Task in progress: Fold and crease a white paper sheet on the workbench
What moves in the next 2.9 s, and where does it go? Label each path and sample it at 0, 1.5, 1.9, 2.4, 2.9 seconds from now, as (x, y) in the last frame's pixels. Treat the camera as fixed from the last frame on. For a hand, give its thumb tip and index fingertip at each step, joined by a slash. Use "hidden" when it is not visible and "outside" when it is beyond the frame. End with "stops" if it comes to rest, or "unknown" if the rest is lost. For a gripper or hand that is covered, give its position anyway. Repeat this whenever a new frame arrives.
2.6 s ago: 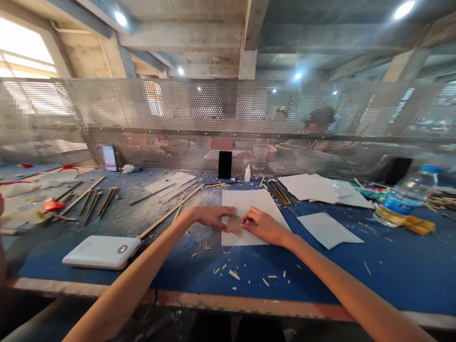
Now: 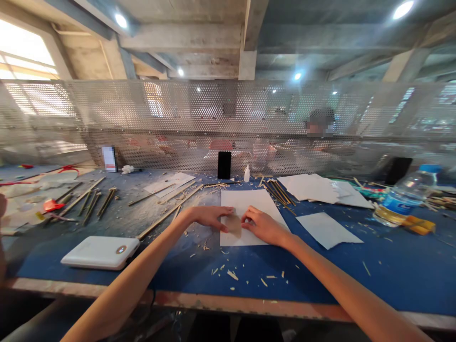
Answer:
left hand: (228, 234)/(236, 212) (228, 234)/(236, 212) (226, 229)/(237, 213) (224, 220)/(237, 210) (225, 226)/(238, 212)

